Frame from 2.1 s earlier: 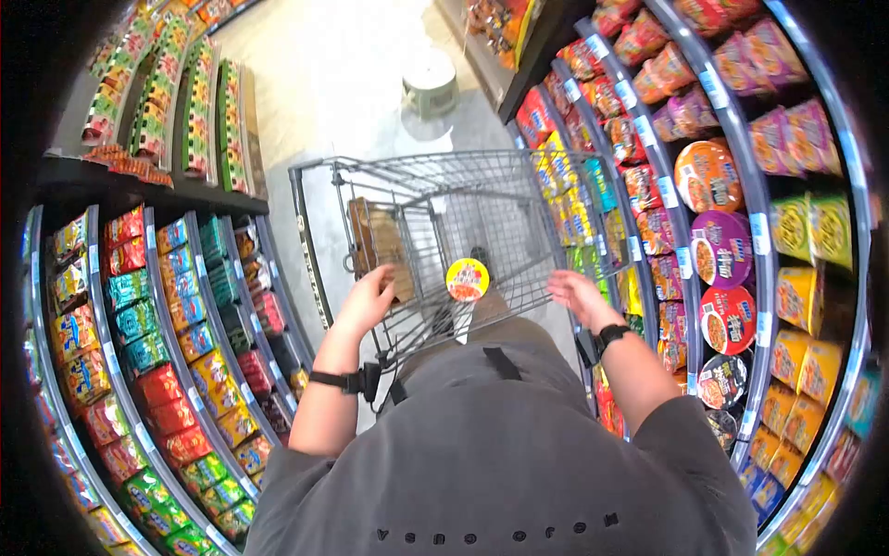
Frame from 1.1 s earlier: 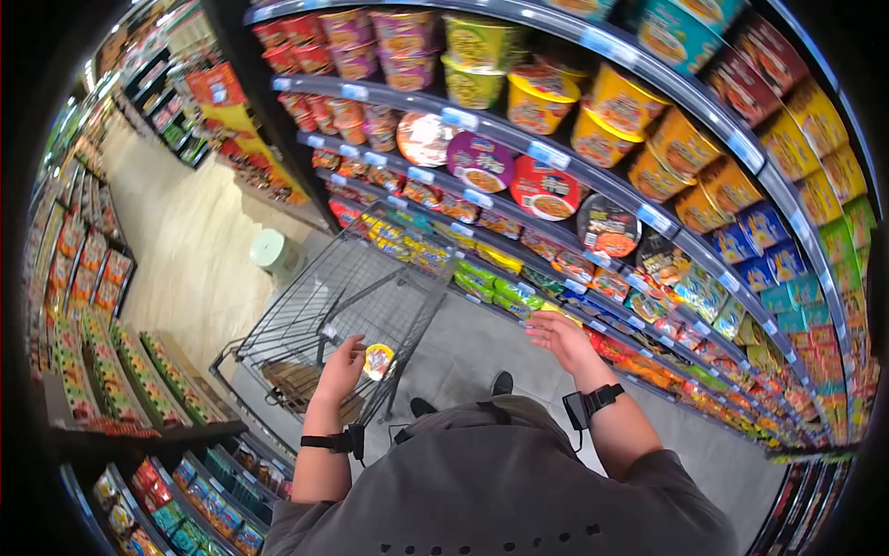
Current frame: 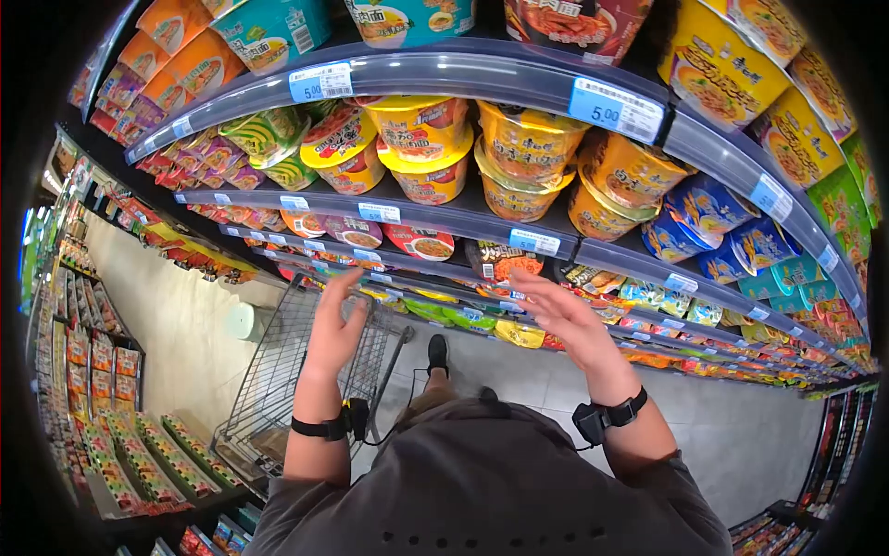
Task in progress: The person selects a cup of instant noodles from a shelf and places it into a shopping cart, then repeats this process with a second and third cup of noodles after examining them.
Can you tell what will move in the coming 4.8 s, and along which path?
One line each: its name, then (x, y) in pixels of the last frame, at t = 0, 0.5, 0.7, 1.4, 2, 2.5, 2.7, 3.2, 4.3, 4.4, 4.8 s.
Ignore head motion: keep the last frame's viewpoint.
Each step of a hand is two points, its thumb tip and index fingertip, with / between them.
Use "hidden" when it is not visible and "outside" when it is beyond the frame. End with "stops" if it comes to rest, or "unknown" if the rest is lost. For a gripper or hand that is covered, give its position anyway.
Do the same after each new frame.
yellow and red tomato noodle cup: (421, 128) (421, 128) (413, 146) (396, 147) (403, 329) (357, 390) (297, 429) (247, 487) (275, 449) (287, 441) (327, 425)
left hand: (361, 304)/(360, 273) (347, 169)/(347, 130) (361, 156)/(365, 125) (353, 205)/(339, 152) (369, 387)/(342, 332) (342, 445)/(312, 393) (298, 477)/(266, 434) (264, 521)/(235, 493) (277, 470)/(276, 456) (286, 460)/(288, 451) (328, 441)/(329, 441)
right hand: (539, 321)/(518, 287) (463, 220)/(444, 162) (455, 207)/(439, 148) (471, 252)/(438, 196) (506, 399)/(469, 358) (448, 433)/(420, 374) (372, 465)/(347, 406) (288, 506)/(263, 468) (277, 438)/(282, 433) (289, 432)/(293, 429) (320, 416)/(326, 415)

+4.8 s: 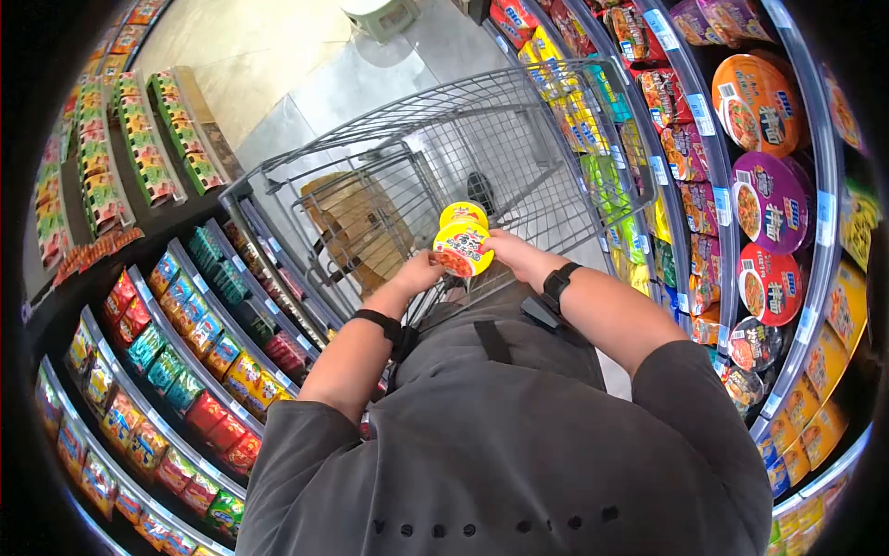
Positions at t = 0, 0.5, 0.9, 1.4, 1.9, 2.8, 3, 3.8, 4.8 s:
yellow and red tomato noodle cup: (463, 250) (458, 239) (454, 234) stops
left hand: (444, 268)/(435, 258) (440, 257)/(432, 250) (440, 255)/(434, 245) (396, 281)/(393, 260) (327, 364)/(318, 342) (402, 365)/(403, 337) (477, 364)/(487, 336) (694, 408)/(713, 391) (819, 424)/(838, 419)
right hand: (477, 247)/(472, 240) (476, 233)/(468, 228) (483, 229)/(479, 223) (507, 225)/(498, 223) (515, 296)/(507, 280) (599, 371)/(594, 354) (632, 391)/(628, 376) (702, 451)/(706, 439) (784, 472)/(803, 461)

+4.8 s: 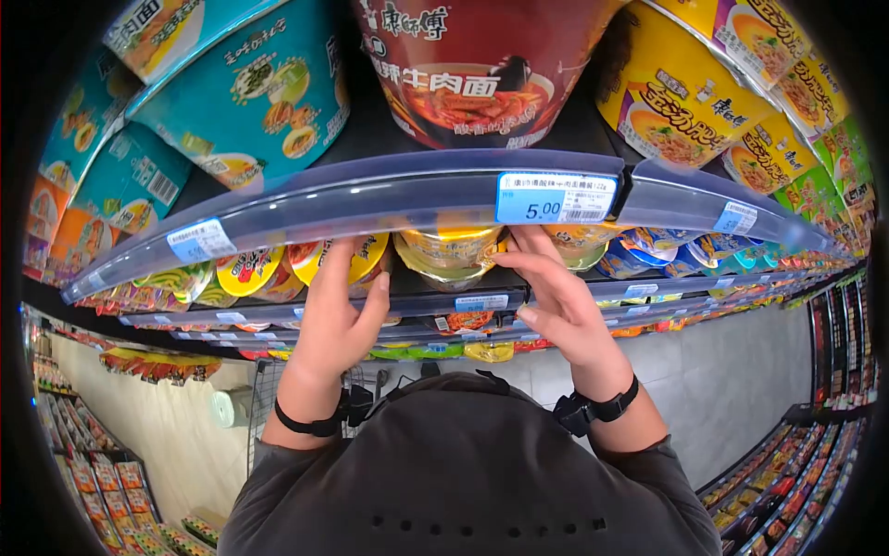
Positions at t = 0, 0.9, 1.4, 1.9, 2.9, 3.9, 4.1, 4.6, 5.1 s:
golden braised beef noodle cup: (447, 247) (449, 386) (442, 476) (360, 548) outside (329, 503) stops
left hand: (377, 278)/(359, 222) (408, 439)/(375, 391) (422, 514)/(398, 479) outside outside (330, 520)/(337, 517) (332, 519)/(335, 515) (337, 521)/(334, 515) outside/(303, 549)
right hand: (520, 316)/(495, 260) (554, 441)/(532, 361) (507, 492)/(473, 449) (402, 555)/(375, 525) outside (320, 499)/(327, 492) (318, 501)/(325, 492) (317, 498)/(323, 488) (314, 497)/(317, 493)

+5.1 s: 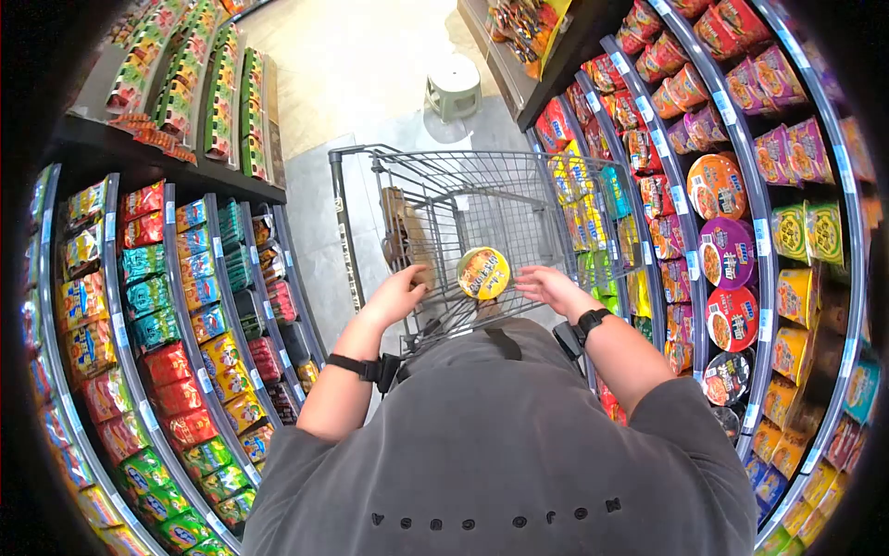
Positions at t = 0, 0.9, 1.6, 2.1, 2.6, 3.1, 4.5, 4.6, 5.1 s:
golden braised beef noodle cup: (790, 353) (790, 353) (790, 353) (790, 353) (790, 353) (767, 383) (694, 423) (688, 421) (621, 390)
left hand: (423, 287)/(423, 267) (420, 337)/(429, 321) (612, 376)/(622, 365) (671, 411)/(680, 402) (745, 413)/(758, 412) (771, 400)/(780, 401) (697, 438)/(719, 421) (689, 437)/(710, 416) (609, 416)/(626, 382)
right hand: (529, 274)/(520, 270) (569, 375)/(562, 365) (649, 454)/(648, 443) (667, 485)/(669, 473) (723, 473)/(730, 458) (762, 446)/(778, 433) (691, 482)/(696, 462) (689, 478)/(694, 455) (652, 442)/(646, 417)

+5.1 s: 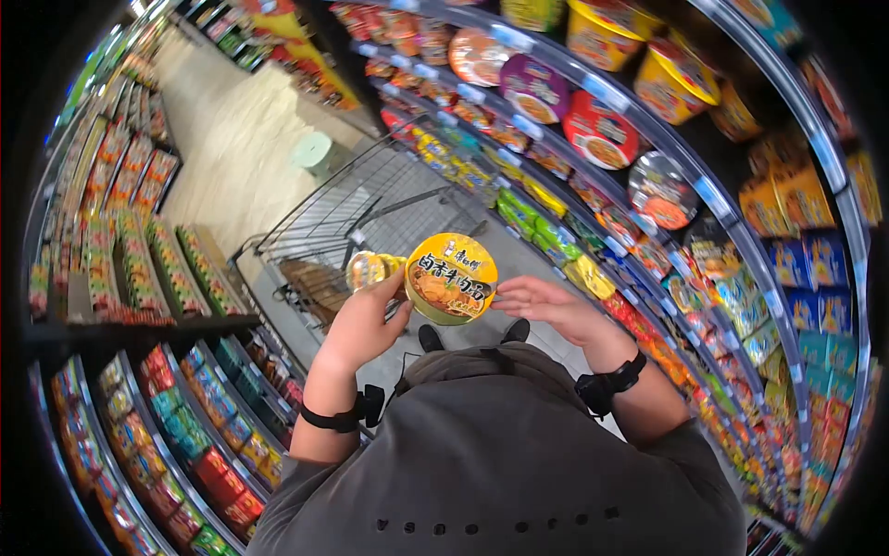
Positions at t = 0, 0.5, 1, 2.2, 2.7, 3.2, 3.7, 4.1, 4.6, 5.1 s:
golden braised beef noodle cup: (451, 279) (305, 321) (303, 298) (417, 239) stops
left hand: (409, 307)/(407, 266) (282, 347)/(274, 316) (281, 330)/(279, 305) (407, 241)/(403, 248) (415, 247)/(412, 254) (366, 227)/(366, 226) (286, 289)/(283, 280) (284, 345)/(282, 336) (298, 342)/(293, 330) (376, 279)/(372, 264)
right hand: (523, 310)/(500, 288) (349, 335)/(338, 322) (333, 304)/(333, 292) (425, 231)/(428, 237) (428, 233)/(433, 242) (431, 212)/(433, 219) (415, 216)/(416, 221) (421, 238)/(422, 243) (505, 272)/(503, 275) (582, 288)/(572, 286)

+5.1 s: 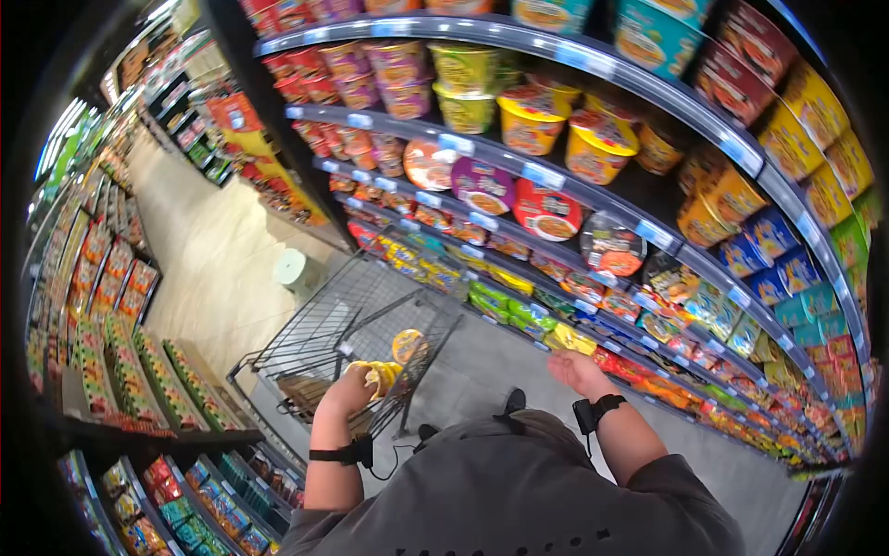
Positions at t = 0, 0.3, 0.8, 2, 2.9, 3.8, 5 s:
yellow and red tomato noodle cup: (600, 146) (600, 146) (600, 146) (613, 151) (637, 288) (375, 375) (310, 372)
left hand: (375, 384)/(369, 370) (474, 342)/(470, 322) (513, 309)/(512, 292) (573, 171)/(576, 129) (637, 345)/(668, 326) (340, 394)/(330, 354) (307, 399)/(276, 356)
right hand: (562, 352)/(552, 353) (635, 347)/(625, 343) (649, 322)/(639, 316) (653, 193)/(657, 158) (673, 316)/(614, 295) (421, 344)/(376, 343) (325, 357)/(331, 338)

